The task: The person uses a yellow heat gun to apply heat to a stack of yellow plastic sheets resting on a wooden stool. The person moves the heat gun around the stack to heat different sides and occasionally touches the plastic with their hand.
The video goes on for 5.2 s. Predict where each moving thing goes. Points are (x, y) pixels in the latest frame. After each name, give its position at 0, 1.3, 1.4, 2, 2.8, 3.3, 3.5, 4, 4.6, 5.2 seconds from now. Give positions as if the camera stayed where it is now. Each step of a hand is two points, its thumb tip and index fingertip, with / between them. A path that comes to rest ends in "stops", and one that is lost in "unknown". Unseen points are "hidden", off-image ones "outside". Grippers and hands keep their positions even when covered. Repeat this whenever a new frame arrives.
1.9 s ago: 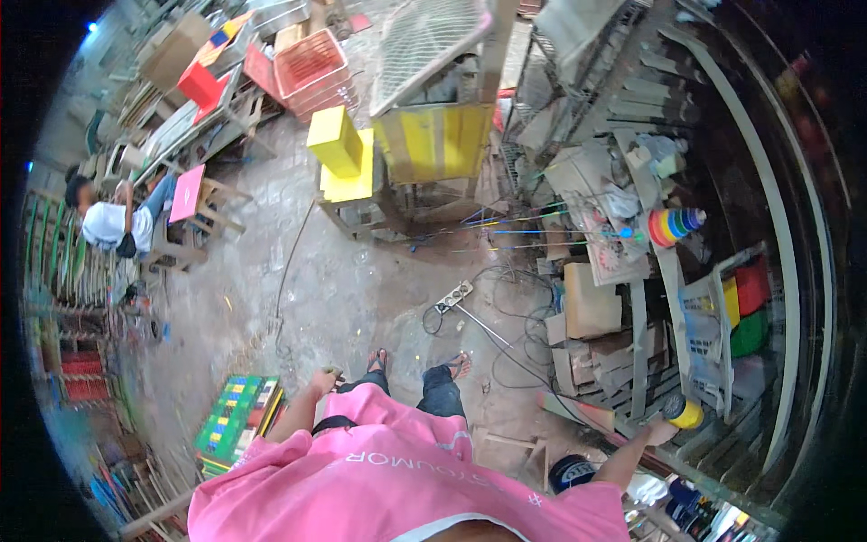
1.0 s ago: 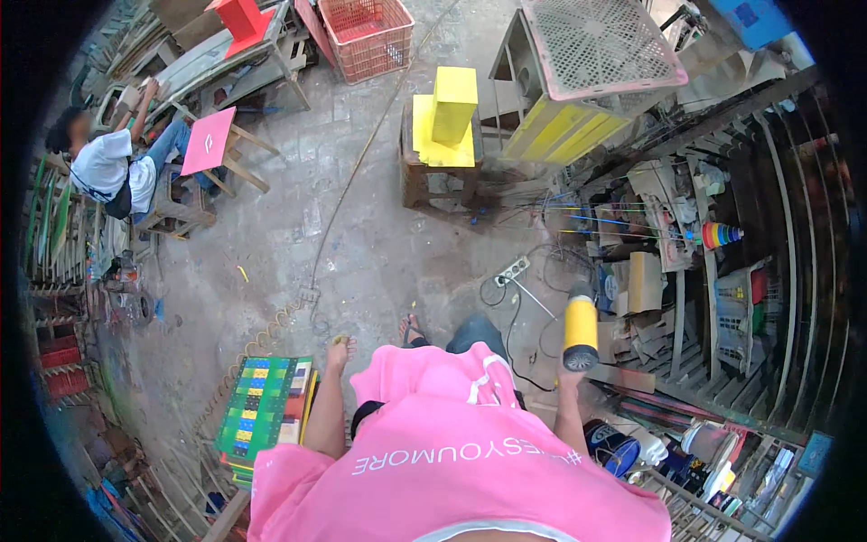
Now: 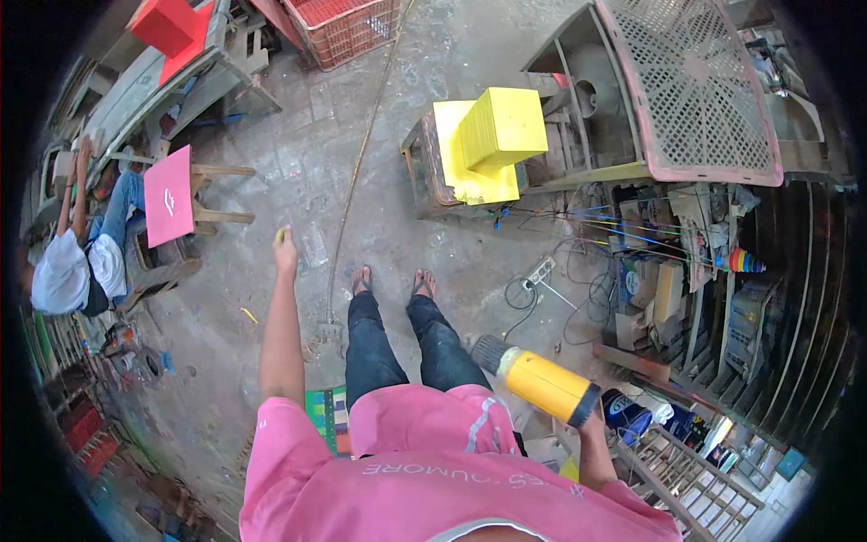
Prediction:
yellow heat gun: (542, 383) (524, 279) (516, 279) (528, 282) (545, 282) (525, 280) (524, 278) (533, 267) (493, 263) (501, 272)
left hand: (289, 227)/(291, 230) (365, 169)/(368, 161) (366, 183)/(367, 176) (372, 183)/(375, 178) (373, 183)/(376, 180) (373, 183)/(377, 181) (373, 182)/(377, 180) (373, 183)/(377, 181) (376, 187)/(381, 182) (379, 185)/(385, 183)
right hand: (550, 399)/(554, 389) (504, 288)/(510, 283) (495, 289)/(502, 283) (507, 292)/(515, 284) (523, 284)/(531, 278) (502, 292)/(516, 277) (503, 290)/(514, 278) (510, 277)/(527, 272) (478, 287)/(494, 276) (478, 277)/(492, 270)

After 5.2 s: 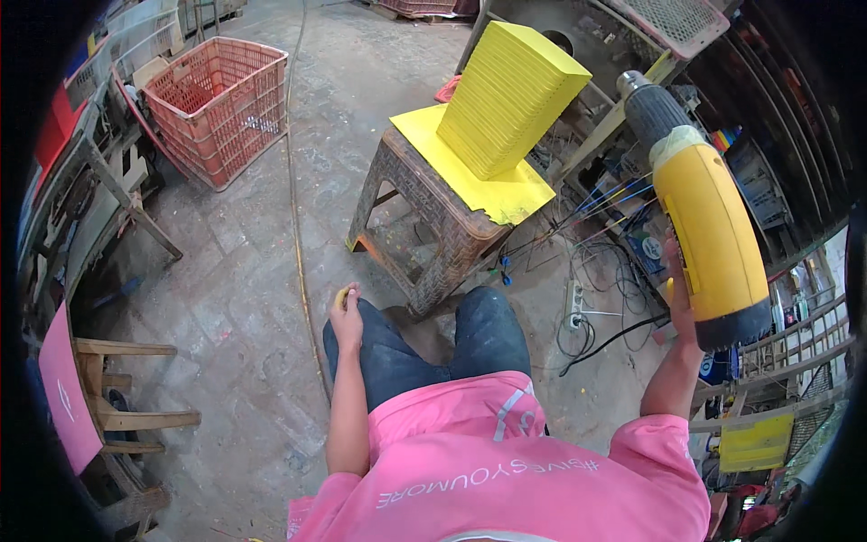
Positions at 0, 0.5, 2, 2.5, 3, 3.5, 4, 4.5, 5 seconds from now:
yellow heat gun: (702, 210) (580, 241) (521, 224) (705, 186) (581, 253) (566, 267) (553, 279) (678, 234) (796, 360)
left hand: (350, 290)/(355, 285) (347, 291)/(353, 284) (342, 294)/(347, 289) (344, 293)/(349, 287) (346, 291)/(351, 286) (349, 294)/(351, 289) (347, 300)/(347, 295) (367, 345)/(364, 342) (256, 303)/(261, 309)
right hand: (670, 255)/(676, 229) (587, 287)/(591, 248) (543, 279)/(542, 240) (667, 245)/(689, 214) (587, 294)/(591, 264) unknown

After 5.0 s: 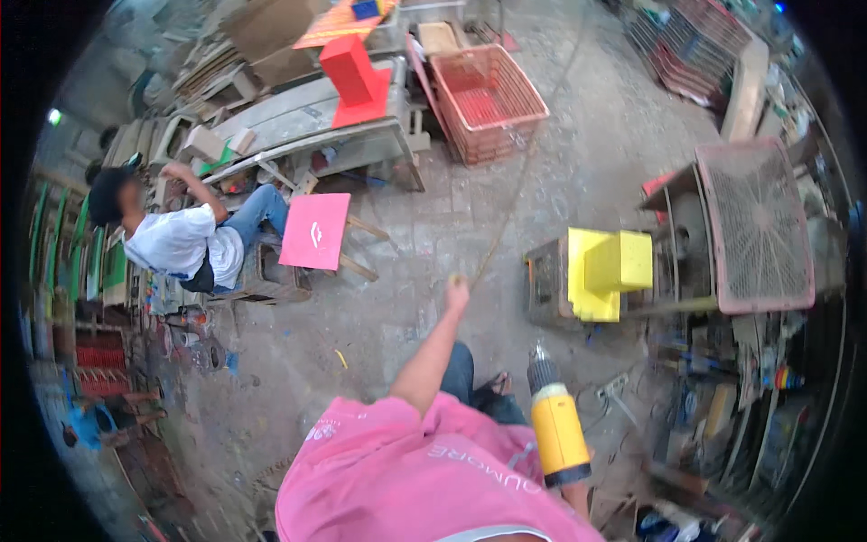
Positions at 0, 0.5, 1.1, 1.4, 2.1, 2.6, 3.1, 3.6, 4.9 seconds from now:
yellow heat gun: (557, 423) (500, 338) (503, 247) (523, 200) (560, 194) (576, 180) (566, 183) (558, 185) (509, 238)
left hand: (463, 278)/(462, 279) (455, 208)/(457, 213) (491, 175)/(490, 181) (472, 179)/(469, 187) (487, 165)/(483, 174) (489, 161)/(483, 170) (488, 159)/(482, 167) stops
right hand: (547, 414)/(555, 400) (482, 363)/(498, 352) (465, 240)/(482, 249) (499, 197)/(519, 207) (542, 183)/(551, 192) (563, 171)/(571, 178) (553, 173)/(561, 181) (543, 175)/(551, 182) (501, 222)/(504, 233)

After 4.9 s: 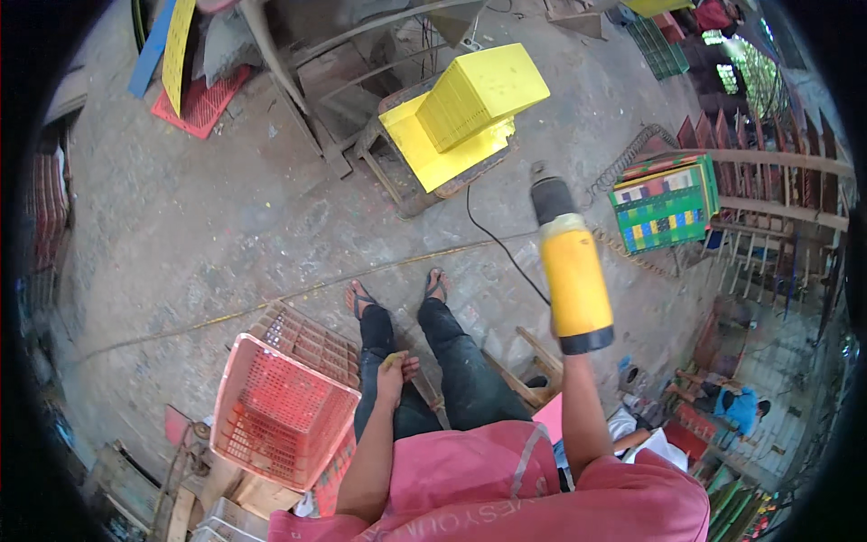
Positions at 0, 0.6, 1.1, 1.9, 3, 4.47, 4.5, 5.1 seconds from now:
yellow heat gun: (572, 268) (539, 283) (541, 229) (487, 237) (580, 223) (597, 246) (597, 246) (546, 234)
left hand: (399, 354)/(408, 352) (409, 362)/(414, 359) (418, 364)/(422, 364) (420, 364)/(421, 363) (384, 160)/(372, 133) (387, 165)/(374, 143) (386, 165)/(374, 144) (378, 161)/(365, 140)
right hand: (558, 290)/(566, 276) (546, 298)/(548, 278) (530, 264)/(533, 249) (489, 268)/(498, 247) (560, 241)/(561, 236) (571, 251)/(579, 238) (572, 251)/(580, 238) (525, 249)/(529, 240)

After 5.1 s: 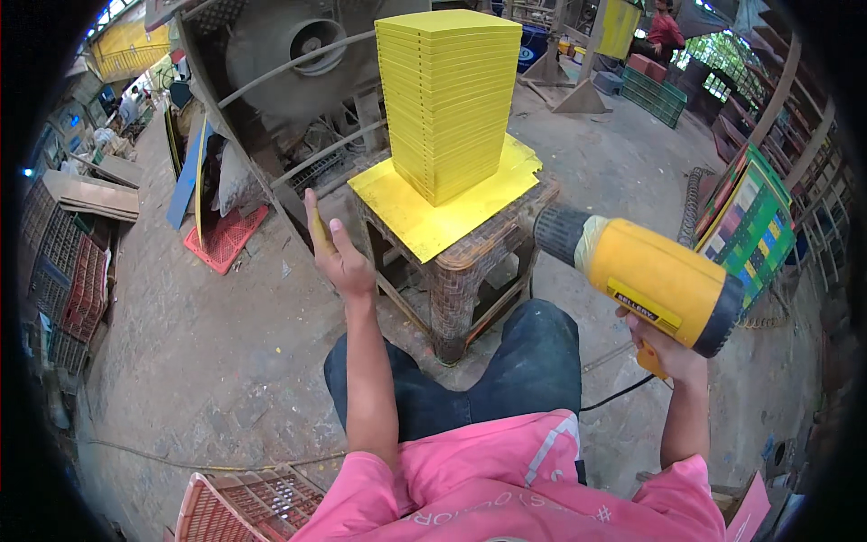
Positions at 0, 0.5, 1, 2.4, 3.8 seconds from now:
yellow heat gun: (648, 275) (671, 221) (712, 177) (748, 191) (689, 181)
left hand: (334, 221)/(314, 194) (338, 219)/(318, 191) (329, 222)/(312, 194) (343, 218)/(330, 188) (339, 218)/(327, 190)
right hand: (624, 321)/(626, 303) (654, 274)/(652, 249) (674, 214)/(676, 184) (716, 226)/(717, 196) (663, 216)/(664, 204)

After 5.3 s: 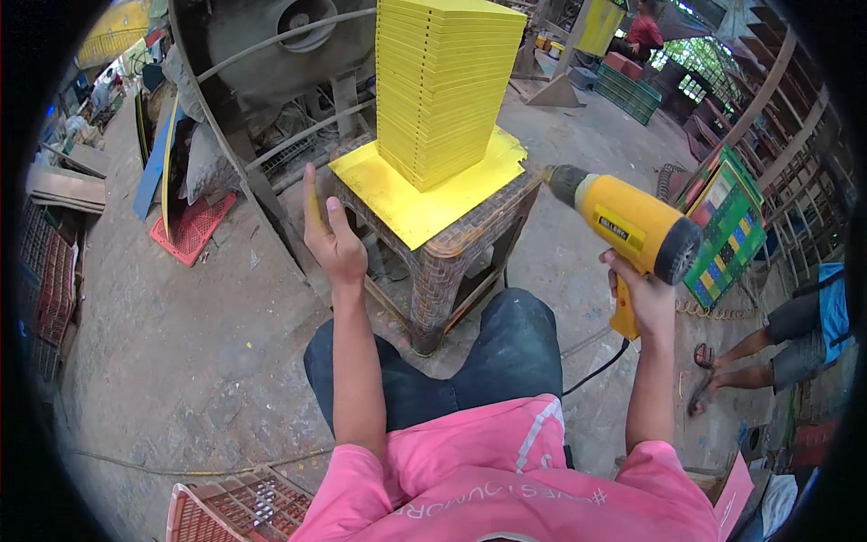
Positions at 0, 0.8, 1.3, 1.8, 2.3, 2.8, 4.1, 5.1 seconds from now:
yellow heat gun: (629, 225) (729, 211) (638, 242) (713, 196) (647, 266) (649, 252) (746, 304) (794, 329)
right hand: (607, 263)/(612, 259) (695, 248)/(701, 217) (618, 281)/(618, 268) (684, 233)/(688, 202) (638, 293)/(641, 259) (609, 304)/(609, 276) (736, 342)/(734, 313) (660, 383)/(656, 387)

